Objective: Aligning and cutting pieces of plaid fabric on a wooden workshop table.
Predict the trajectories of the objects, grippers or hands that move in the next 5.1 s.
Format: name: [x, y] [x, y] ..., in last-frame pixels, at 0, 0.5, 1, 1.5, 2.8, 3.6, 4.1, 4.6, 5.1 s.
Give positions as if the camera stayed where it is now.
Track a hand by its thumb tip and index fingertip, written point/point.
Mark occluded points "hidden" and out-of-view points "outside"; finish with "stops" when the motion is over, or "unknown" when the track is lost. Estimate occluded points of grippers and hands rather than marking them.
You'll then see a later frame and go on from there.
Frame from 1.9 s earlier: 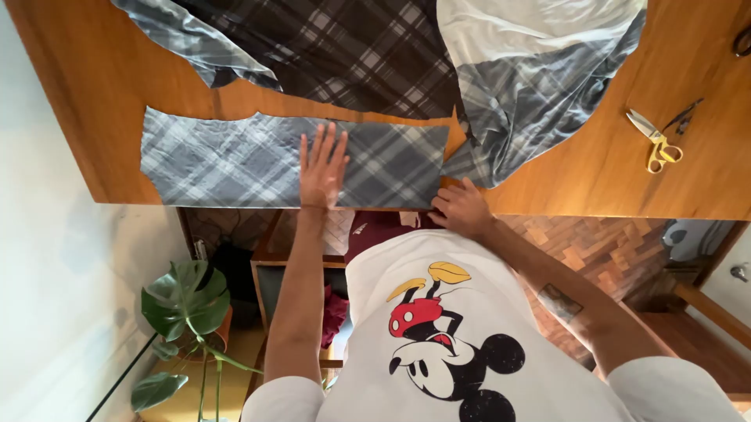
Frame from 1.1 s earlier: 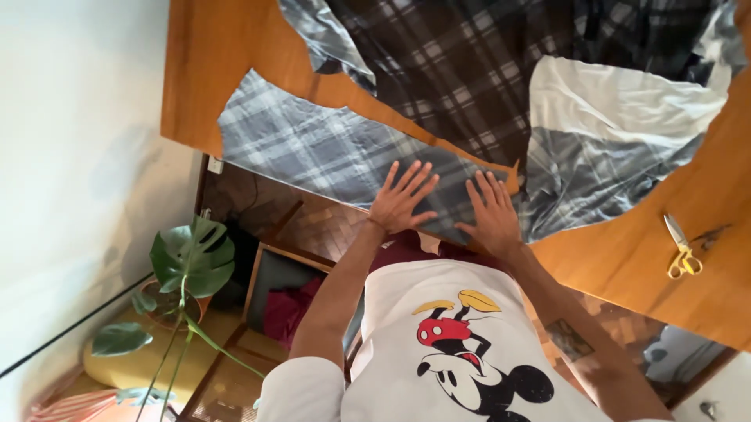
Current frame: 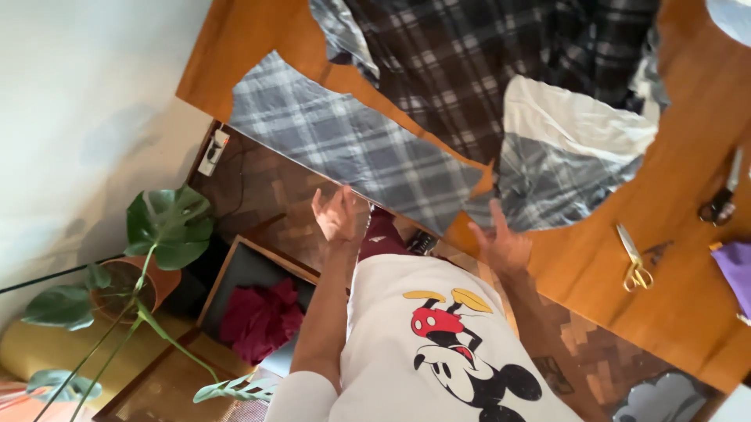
large dark plaid garment with white panel: [487, 76] [509, 42] outside outside outside outside outside outside outside
left hand: [350, 189]/[354, 191] [400, 109]/[396, 96] [438, 14]/outside outside outside unknown
right hand: [470, 228]/[493, 204] [504, 211]/[519, 204] [525, 175]/[554, 154] [452, 35]/[467, 8] [646, 3]/[654, 3] unknown

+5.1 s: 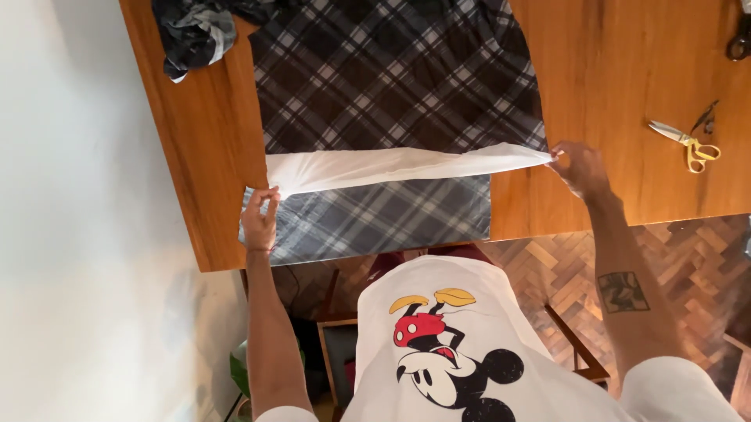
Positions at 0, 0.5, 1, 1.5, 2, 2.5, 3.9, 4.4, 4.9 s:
large dark plaid garment with white panel: [393, 88] [384, 89] [378, 127] [378, 121] [369, 126] [373, 133] [392, 105] [410, 109] [430, 114]
left hand: [279, 195]/[276, 194] [198, 141]/[200, 142] [240, 233]/[238, 227] [220, 217]/[216, 218] [202, 231]/[204, 234] [251, 246]/[247, 240] [270, 199]/[269, 192] unknown
right hand: [545, 162]/[552, 155] [552, 130]/[558, 124] [513, 186]/[517, 176] [526, 178]/[532, 165] [510, 188]/[524, 175] [498, 196]/[504, 190] unknown

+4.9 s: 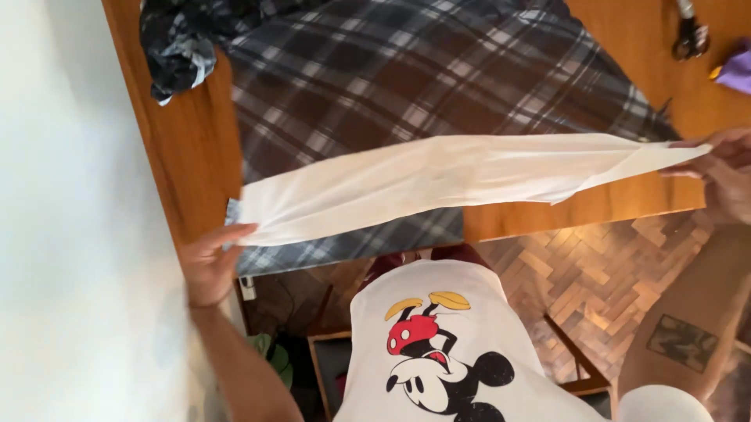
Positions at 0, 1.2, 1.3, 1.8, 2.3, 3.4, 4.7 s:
large dark plaid garment with white panel: [417, 111] [363, 23] [361, 23] [354, 12] [350, 12] [357, 58] [369, 65]
left hand: [241, 242]/[244, 228] [213, 26]/[210, 21] [210, 24]/[205, 19] outside [226, 85]/[208, 88] [224, 154]/[217, 154] [321, 123]/[296, 80]
right hand: [683, 156]/[689, 164] outside outside outside [525, 42]/[532, 50] [545, 107]/[556, 105] [440, 91]/[471, 47]

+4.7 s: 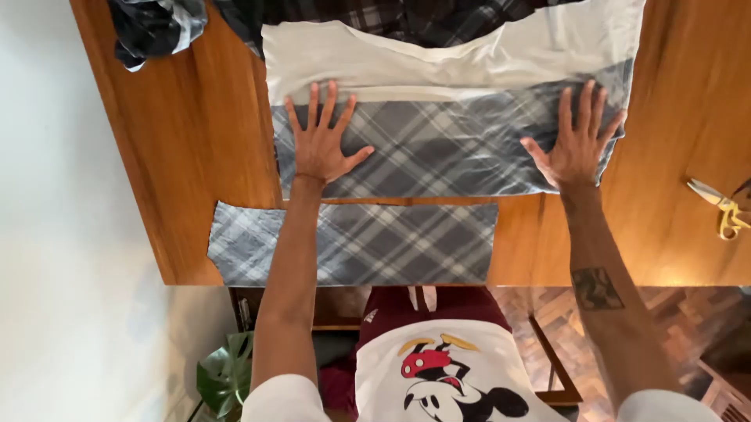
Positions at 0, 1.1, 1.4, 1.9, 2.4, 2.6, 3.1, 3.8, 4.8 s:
large dark plaid garment with white panel: [440, 88] [421, 36] [422, 33] [438, 24] [427, 38] [423, 35] [419, 40] [415, 61] [414, 58]
left hand: [374, 151]/[354, 98] outside outside [334, 16]/[334, 8] outside outside [355, 9]/outside [474, 181]/[492, 169] [490, 207]/[513, 182]
right hand: [521, 141]/[567, 94] outside outside [732, 47]/[739, 45] outside outside outside [576, 164]/[587, 169] [575, 146]/[579, 140]

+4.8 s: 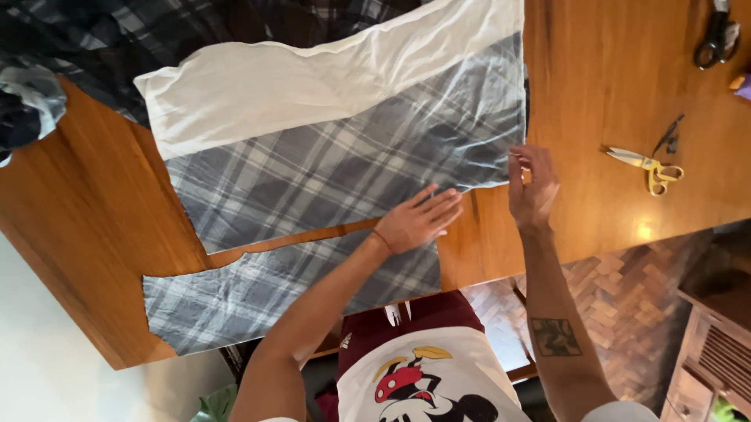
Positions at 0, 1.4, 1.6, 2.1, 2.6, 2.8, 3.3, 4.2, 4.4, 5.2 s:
left hand: [444, 233]/[460, 206] [461, 203]/[463, 196] [463, 209]/[468, 202] [463, 214]/[466, 207] [497, 93]/[521, 57] [495, 91]/[525, 46] [492, 88]/[523, 44] [464, 252]/[479, 211] [462, 274]/[470, 235] [353, 191]/[345, 156]
right hand: [512, 159]/[514, 153] [511, 180]/[521, 182] [525, 182]/[536, 186] [476, 216]/[479, 199] [457, 224]/[468, 194] [458, 223]/[468, 191] [465, 214]/[484, 184] [459, 141]/[481, 96] [473, 155]/[498, 112] [383, 160]/[372, 136]

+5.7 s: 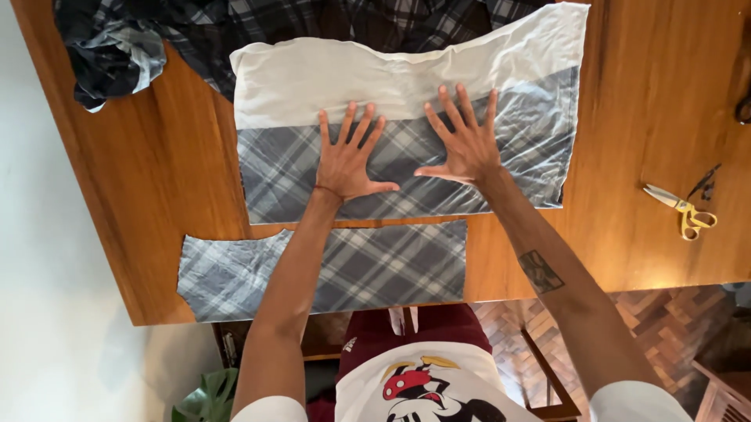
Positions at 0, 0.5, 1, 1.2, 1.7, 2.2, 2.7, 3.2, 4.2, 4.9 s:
narrow grey plaid fabric piece: [331, 270] [331, 270] [331, 270] [334, 280] [338, 288] [337, 319] [387, 313] [426, 200] [380, 163] [382, 162]
left hand: [397, 191]/[383, 119] [294, 177]/[241, 150] [224, 305]/[230, 295] [217, 304]/[228, 299] [223, 306]/[230, 306] [204, 319]/[213, 319] [180, 287]/[192, 290] [147, 208]/[165, 216] [222, 202]/[230, 206] [232, 203]/[238, 207]
right hand: [415, 174]/[425, 105] [462, 183]/[501, 134] [468, 265]/[471, 269] [459, 267]/[463, 272] [463, 279]/[466, 285] [480, 289]/[480, 289] [575, 234]/[575, 242] [665, 144]/[661, 158] [551, 167]/[559, 177] [544, 175]/[554, 182]

